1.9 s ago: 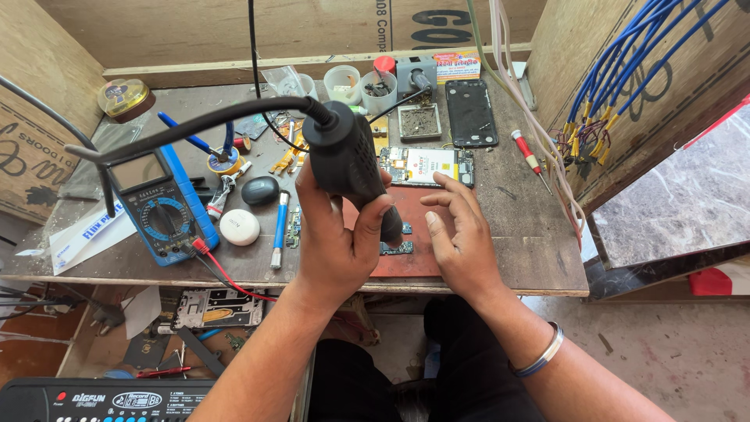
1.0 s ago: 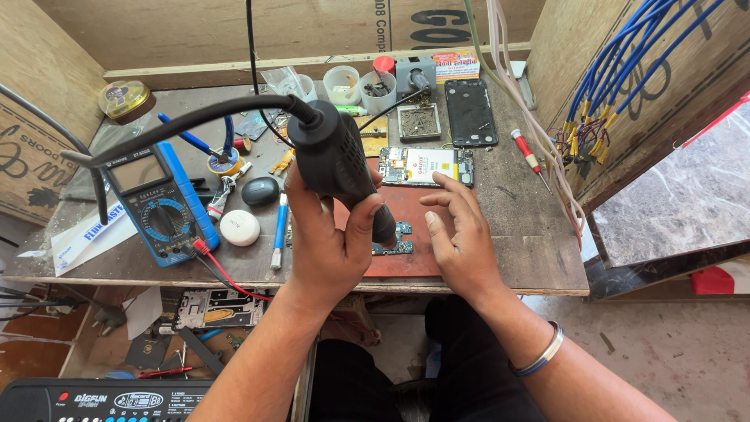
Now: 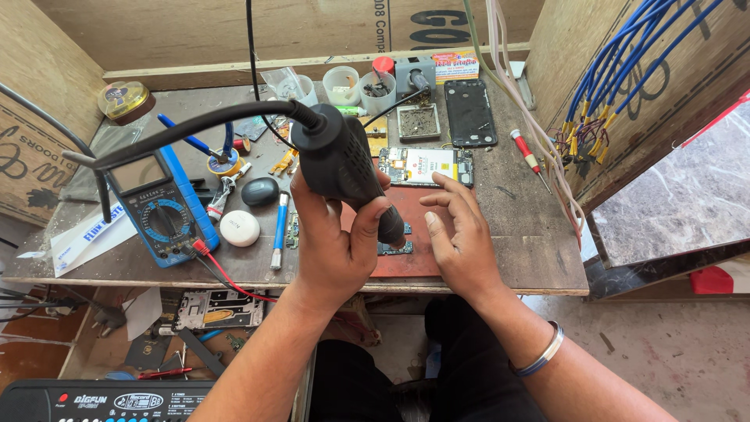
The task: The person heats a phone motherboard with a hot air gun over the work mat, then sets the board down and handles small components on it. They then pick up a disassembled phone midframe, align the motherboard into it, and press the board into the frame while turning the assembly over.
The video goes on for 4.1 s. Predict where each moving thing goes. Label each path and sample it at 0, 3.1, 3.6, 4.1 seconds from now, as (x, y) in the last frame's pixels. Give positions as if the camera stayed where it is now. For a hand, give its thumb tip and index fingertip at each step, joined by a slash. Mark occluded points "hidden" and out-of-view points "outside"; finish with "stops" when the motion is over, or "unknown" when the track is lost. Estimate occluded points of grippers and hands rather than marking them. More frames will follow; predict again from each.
black hot air gun: (340, 162) outside outside hidden
left hand: (387, 207)/(335, 160) outside outside outside
right hand: (431, 219)/(426, 204) (418, 185)/(418, 173) (433, 209)/(433, 197) (438, 220)/(434, 204)

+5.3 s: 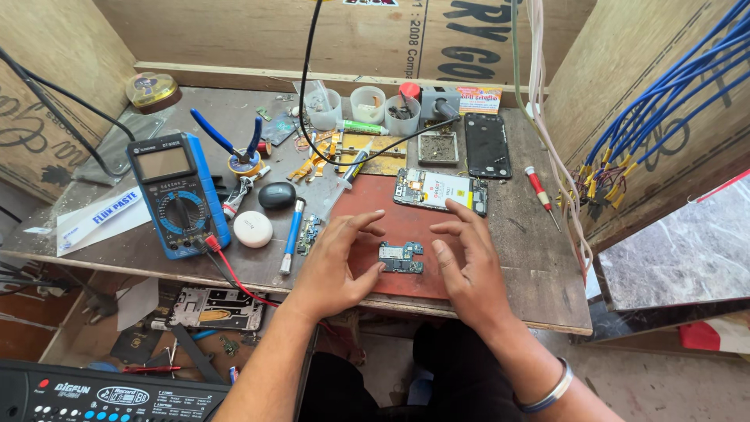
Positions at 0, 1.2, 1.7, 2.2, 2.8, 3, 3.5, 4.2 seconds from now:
left hand: (378, 266)/(379, 211) (371, 258)/(379, 220) (372, 258)/(379, 222) stops
right hand: (438, 247)/(435, 231) (423, 277)/(411, 265) (424, 278)/(411, 265) (430, 270)/(416, 258) (426, 276)/(412, 261) stops

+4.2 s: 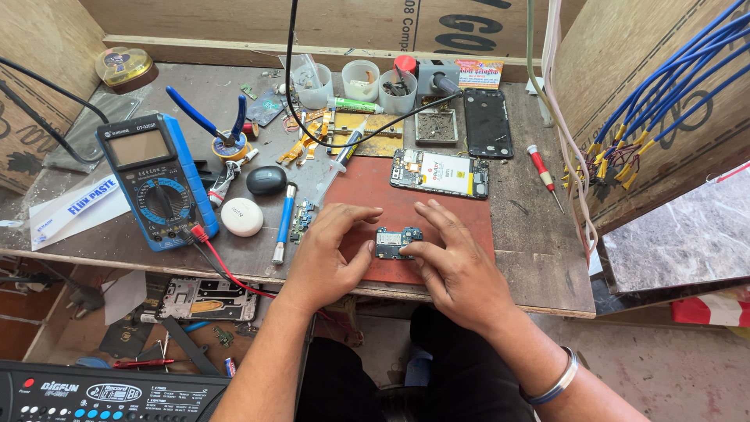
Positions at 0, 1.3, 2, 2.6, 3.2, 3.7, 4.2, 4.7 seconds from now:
left hand: (369, 245)/(376, 213) (368, 246)/(376, 215) (368, 245)/(377, 216) (368, 245)/(376, 217) (366, 243)/(373, 219) (359, 238)/(367, 216) (349, 220)/(354, 199) (349, 215)/(357, 200)
right hand: (423, 267)/(408, 250) (431, 247)/(443, 246) (435, 249)/(438, 246) (440, 241)/(441, 232) (438, 242)/(445, 233) (437, 239)/(444, 218) (439, 231)/(446, 212) (443, 223)/(449, 206)

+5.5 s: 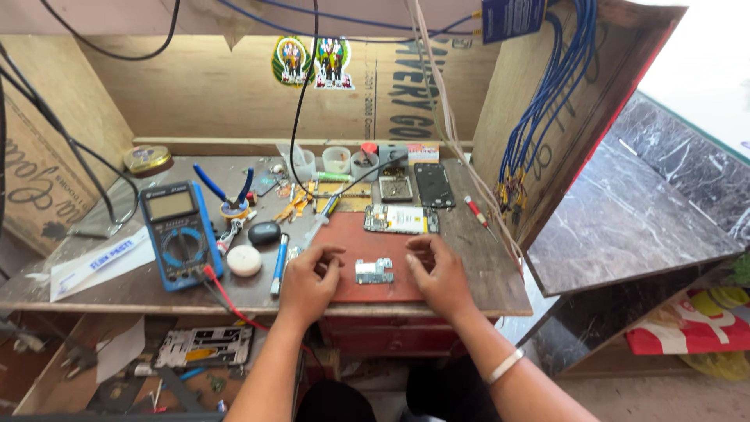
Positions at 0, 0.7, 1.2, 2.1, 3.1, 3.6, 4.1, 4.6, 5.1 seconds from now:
left hand: (335, 262)/(342, 251) (338, 260)/(345, 250) (335, 261)/(340, 250) (322, 264)/(324, 250) (324, 264)/(329, 251) (326, 264)/(331, 252) (339, 263)/(344, 254) (346, 263)/(351, 252) (348, 262)/(352, 253)

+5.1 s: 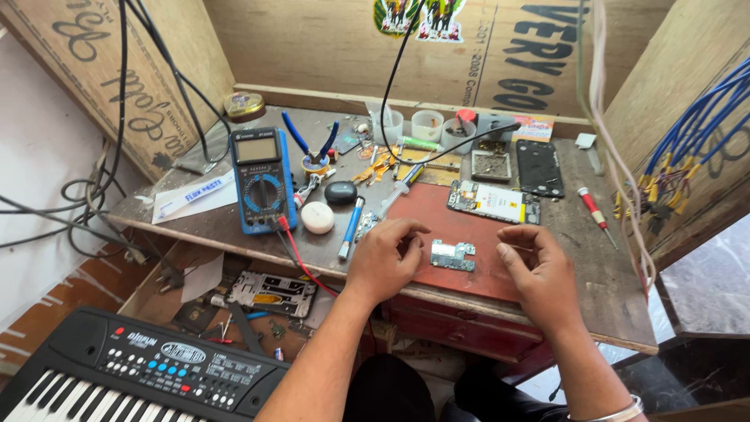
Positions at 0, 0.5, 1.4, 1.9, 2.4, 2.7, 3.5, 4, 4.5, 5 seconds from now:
phone midframe: (273, 294) (273, 294) (273, 294) (284, 296) (277, 300) (270, 317) (445, 239) (471, 206) (465, 206) (467, 211)
left hand: (418, 241)/(425, 232) (420, 239)/(426, 231) (330, 296)/(330, 285) (263, 313)/(292, 269) (254, 320)/(280, 269) (249, 332)/(279, 277) (417, 280)/(413, 199) (430, 229)/(431, 192) (424, 221)/(427, 189) (418, 221)/(425, 201)
right hand: (503, 248)/(507, 236) (505, 246)/(508, 234) (503, 246)/(505, 235) (500, 246)/(503, 235) (501, 246)/(504, 235) (502, 247)/(505, 236) (512, 247)/(491, 231) (503, 256)/(497, 233) (499, 259)/(494, 232) (467, 291)/(472, 239)

